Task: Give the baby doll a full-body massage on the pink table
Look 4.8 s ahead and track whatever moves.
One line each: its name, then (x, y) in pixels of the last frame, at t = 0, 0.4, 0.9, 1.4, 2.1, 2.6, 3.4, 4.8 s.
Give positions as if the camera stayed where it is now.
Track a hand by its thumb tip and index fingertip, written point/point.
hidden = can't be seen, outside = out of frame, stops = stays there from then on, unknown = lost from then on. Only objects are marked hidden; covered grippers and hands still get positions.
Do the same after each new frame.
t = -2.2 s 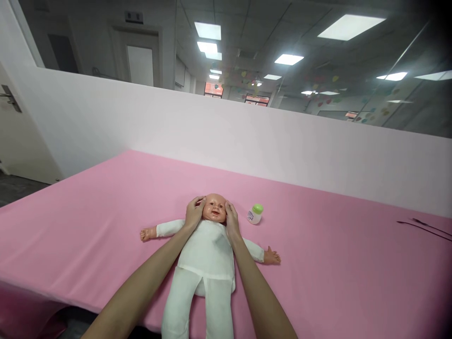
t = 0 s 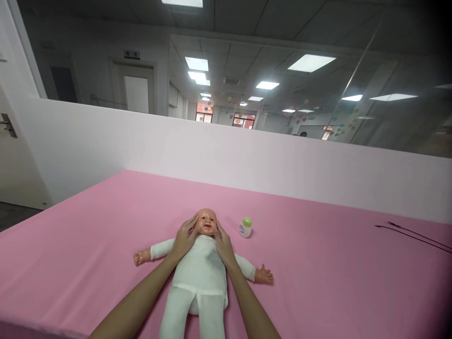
left hand: (199, 225)/(199, 216) (201, 229)/(198, 216) (194, 223)/(198, 216) (158, 249)/(154, 246) (175, 241)/(174, 240) (174, 249)/(178, 245) (180, 269)/(189, 263) (153, 247)/(149, 247)

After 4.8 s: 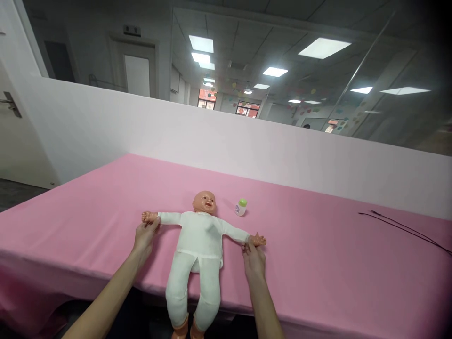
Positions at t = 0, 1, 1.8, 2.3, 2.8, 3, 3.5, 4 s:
left hand: (162, 217)/(158, 217) (162, 222)/(160, 222) (180, 232)/(184, 226) (176, 224)/(175, 219) (171, 224)/(170, 221) (161, 221)/(157, 222) (184, 237)/(191, 234) (153, 218)/(145, 208)
right hand: (247, 235)/(248, 235) (247, 235)/(247, 235) (223, 240)/(220, 233) (231, 232)/(232, 224) (231, 232)/(233, 227) (245, 231)/(245, 232) (217, 244)/(212, 236) (251, 231)/(256, 231)

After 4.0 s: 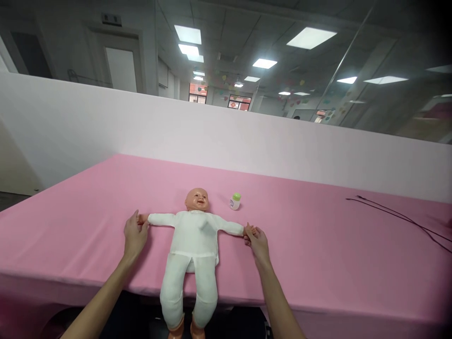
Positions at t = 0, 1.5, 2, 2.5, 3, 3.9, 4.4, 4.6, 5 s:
left hand: (145, 219)/(137, 209) (232, 184)/(240, 192) (217, 190)/(230, 190) (202, 196)/(214, 190) (191, 215)/(185, 207) (171, 219)/(170, 210) (153, 217)/(150, 217) (163, 213)/(159, 208) (170, 233)/(174, 235)
right hand: (246, 225)/(251, 224) (236, 201)/(233, 192) (221, 196)/(223, 185) unknown

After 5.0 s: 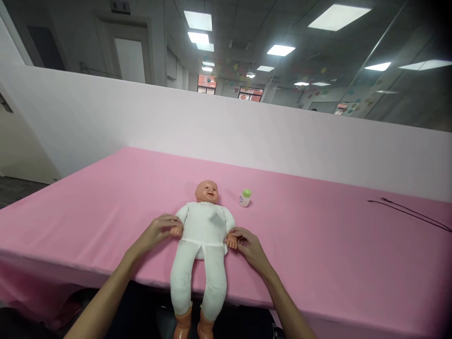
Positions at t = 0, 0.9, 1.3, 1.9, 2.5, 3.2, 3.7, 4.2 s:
left hand: (177, 229)/(181, 231) (188, 207)/(189, 200) (186, 217)/(187, 214) (192, 200)/(188, 205) unknown
right hand: (233, 241)/(231, 238) (233, 214)/(227, 209) (231, 229)/(229, 217) (224, 211)/(225, 211) (230, 216)/(231, 209) (233, 232)/(232, 233) (228, 209)/(230, 214) (232, 231)/(228, 227)

